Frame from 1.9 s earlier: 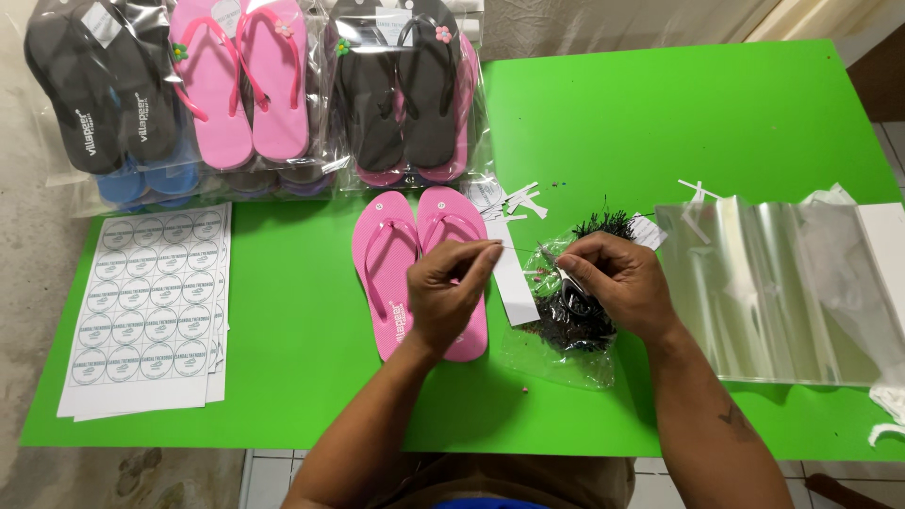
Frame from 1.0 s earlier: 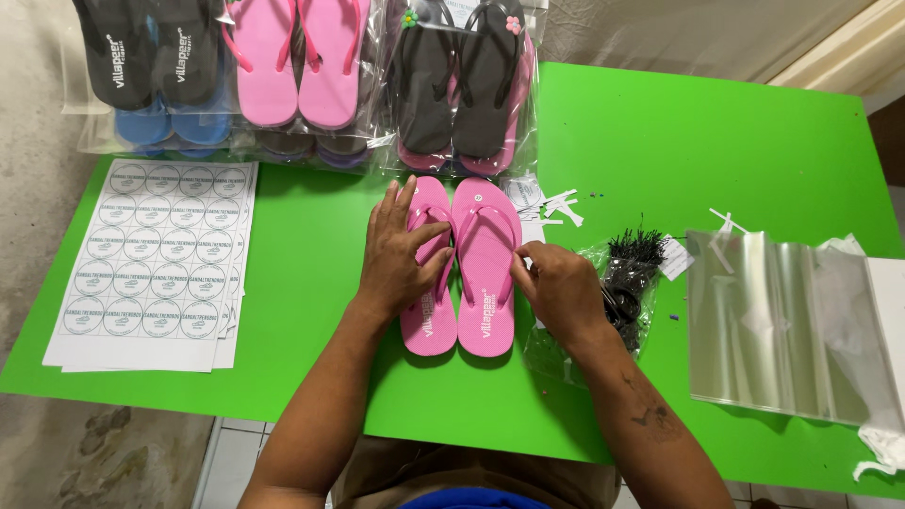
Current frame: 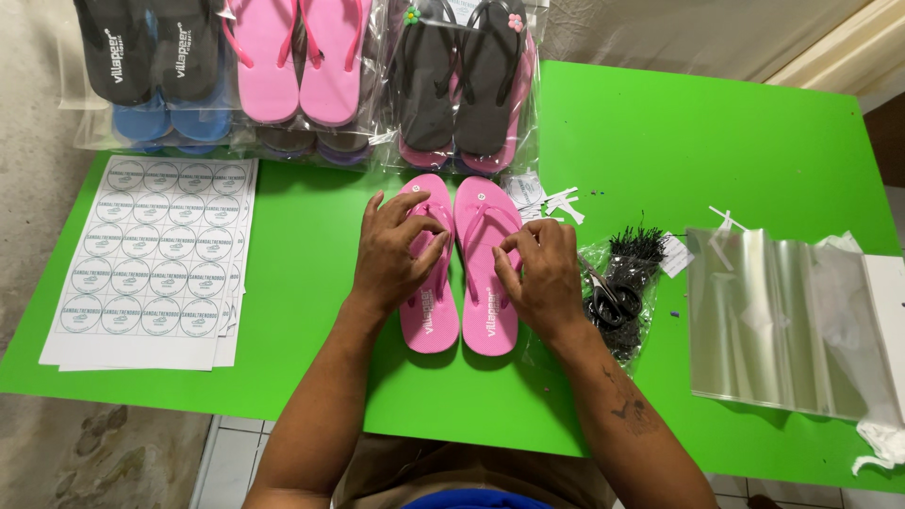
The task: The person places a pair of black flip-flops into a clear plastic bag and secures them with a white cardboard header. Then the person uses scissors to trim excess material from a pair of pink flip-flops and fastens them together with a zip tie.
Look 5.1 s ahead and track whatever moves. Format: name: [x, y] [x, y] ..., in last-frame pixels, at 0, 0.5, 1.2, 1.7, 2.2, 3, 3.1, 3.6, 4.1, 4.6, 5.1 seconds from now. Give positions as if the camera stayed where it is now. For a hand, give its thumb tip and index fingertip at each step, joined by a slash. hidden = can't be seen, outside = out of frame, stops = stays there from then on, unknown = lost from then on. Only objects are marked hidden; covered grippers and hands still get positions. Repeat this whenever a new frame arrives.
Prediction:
left hand: [445, 238]/[438, 232] [471, 253]/[467, 245] [473, 255]/[477, 247] stops
right hand: [497, 254]/[509, 249] [508, 259]/[515, 257] [499, 264]/[497, 256] stops

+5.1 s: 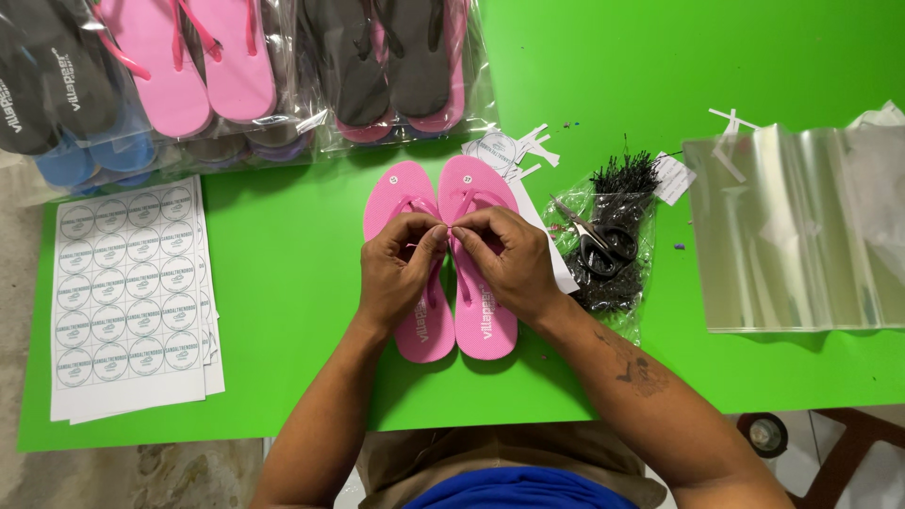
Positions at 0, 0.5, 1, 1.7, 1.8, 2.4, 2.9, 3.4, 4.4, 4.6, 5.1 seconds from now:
thin black zip tie: [450, 229] [452, 230] [449, 230] [445, 230] [445, 231] [438, 240] [435, 239] stops

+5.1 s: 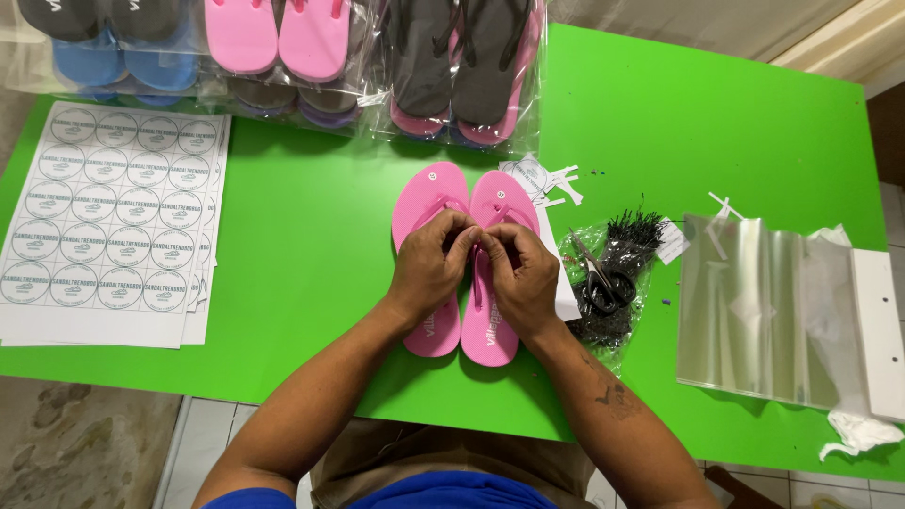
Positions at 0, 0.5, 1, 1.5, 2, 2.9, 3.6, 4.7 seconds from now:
pink flip-flop (left foot): [431, 260] [431, 260] [450, 239] [468, 112] [474, 128] stops
pink flip-flop (right foot): [496, 270] [496, 270] [518, 254] [543, 146] [543, 162] stops
thin black zip tie: [477, 239] [525, 156] [525, 156] [525, 156] [525, 156] [525, 156] hidden hidden
clear plastic bag: [771, 311] [771, 311] [771, 311] [771, 311] [771, 311] [771, 311] [773, 292] [770, 292]
left hand: [477, 230]/[475, 229] [436, 226]/[416, 206] [433, 219]/[420, 210] [447, 109]/[431, 102] [457, 127]/[427, 90] [650, 365]/[684, 355] [645, 363]/[674, 350] [694, 351]/[686, 304]
right hand: [483, 237]/[485, 233] [519, 239]/[540, 226] [550, 226]/[558, 227] [571, 132]/[574, 130] [645, 243]/[666, 225] [693, 325]/[712, 309] [691, 368]/[710, 337] [734, 344]/[729, 341]

